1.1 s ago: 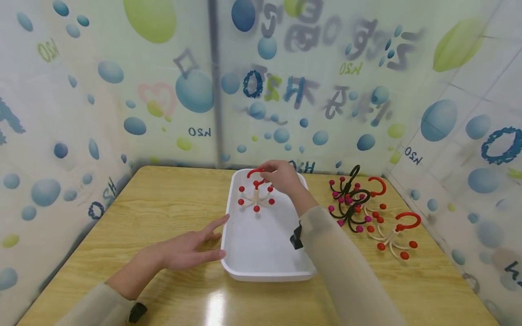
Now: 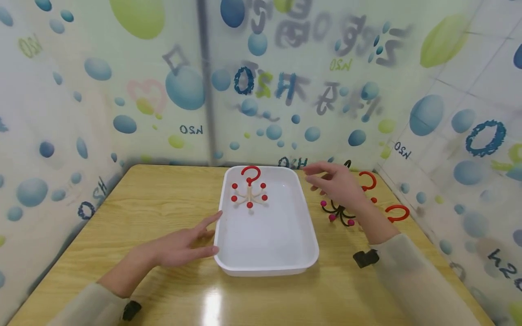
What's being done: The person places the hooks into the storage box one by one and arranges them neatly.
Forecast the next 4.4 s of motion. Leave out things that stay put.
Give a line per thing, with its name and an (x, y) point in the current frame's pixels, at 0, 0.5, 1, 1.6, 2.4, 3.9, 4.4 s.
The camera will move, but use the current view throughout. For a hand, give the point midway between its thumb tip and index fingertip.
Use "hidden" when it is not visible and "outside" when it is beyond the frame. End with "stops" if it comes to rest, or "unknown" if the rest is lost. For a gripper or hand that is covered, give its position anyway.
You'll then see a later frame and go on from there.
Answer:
beige multi-prong hook with red top and tips: (391, 220) (391, 220) (391, 220) (384, 227) (380, 227) (285, 184) (279, 187)
right hand: (301, 175) (355, 188) (393, 198) (398, 208) (387, 205) (285, 163) (278, 168)

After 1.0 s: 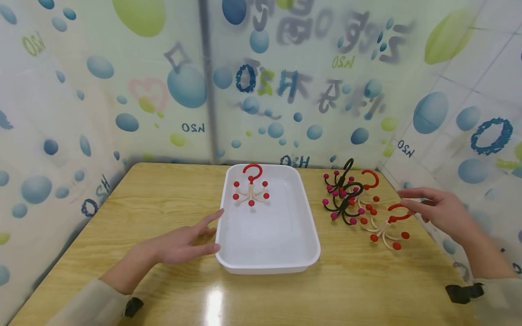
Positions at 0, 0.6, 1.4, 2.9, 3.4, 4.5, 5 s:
beige multi-prong hook with red top and tips: (387, 226) (386, 226) (382, 225) (286, 182) (281, 185) stops
right hand: (395, 197) (401, 207) (390, 204) (287, 162) (280, 166) (284, 168) (300, 176)

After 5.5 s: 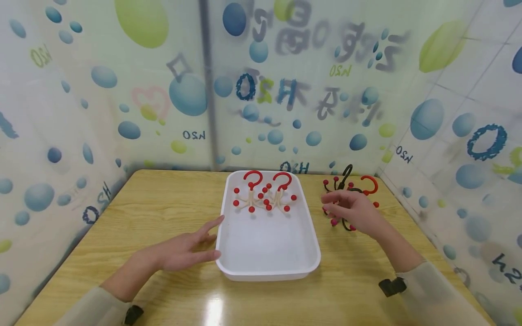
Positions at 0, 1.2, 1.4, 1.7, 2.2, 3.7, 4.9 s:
black multi-prong hook with pink tips: (343, 217) (343, 217) (344, 210) (343, 210) (345, 207) (266, 206) (253, 213)
right hand: (319, 204) (359, 194) (354, 193) (354, 194) (354, 194) (272, 191) (255, 199)

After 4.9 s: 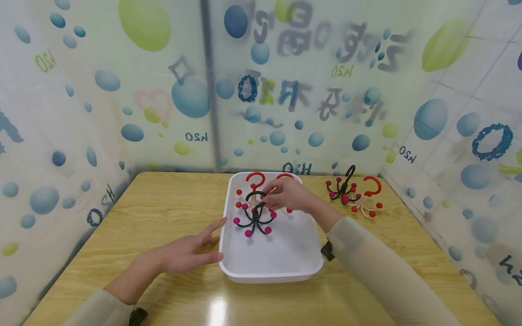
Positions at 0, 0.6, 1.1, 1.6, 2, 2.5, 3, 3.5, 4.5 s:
right hand: (258, 200) (270, 197) (300, 198) (328, 200) (355, 196) (382, 188) (377, 183) (371, 185) (369, 181)

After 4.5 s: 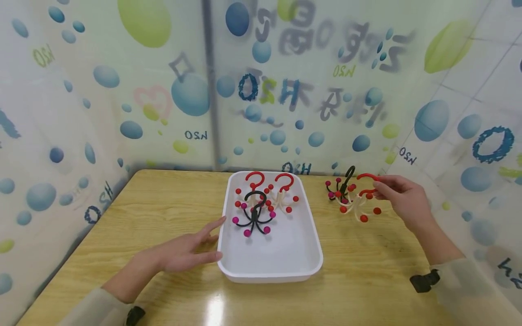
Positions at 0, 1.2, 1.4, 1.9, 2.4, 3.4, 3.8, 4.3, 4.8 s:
beige multi-prong hook with red top and tips: (361, 199) (290, 211) (288, 212) (285, 218) (287, 218) (286, 214) stops
right hand: (369, 182) (296, 191) (292, 193) (288, 200) (290, 200) (321, 198) (339, 193) (354, 174) (349, 169)

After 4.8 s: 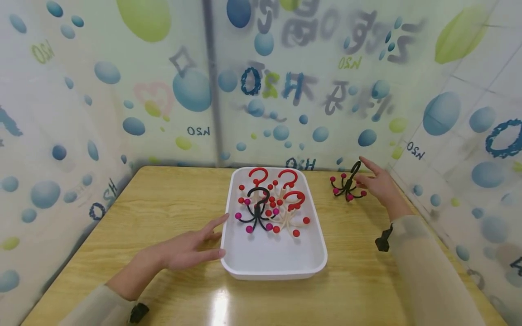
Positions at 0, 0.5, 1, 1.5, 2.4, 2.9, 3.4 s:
black multi-prong hook with pink tips: (348, 184) (347, 183) (347, 185) (349, 196) (308, 229) (279, 236) (271, 242)
right hand: (355, 164) (355, 166) (358, 170) (363, 177) (321, 206) (288, 218) (279, 223)

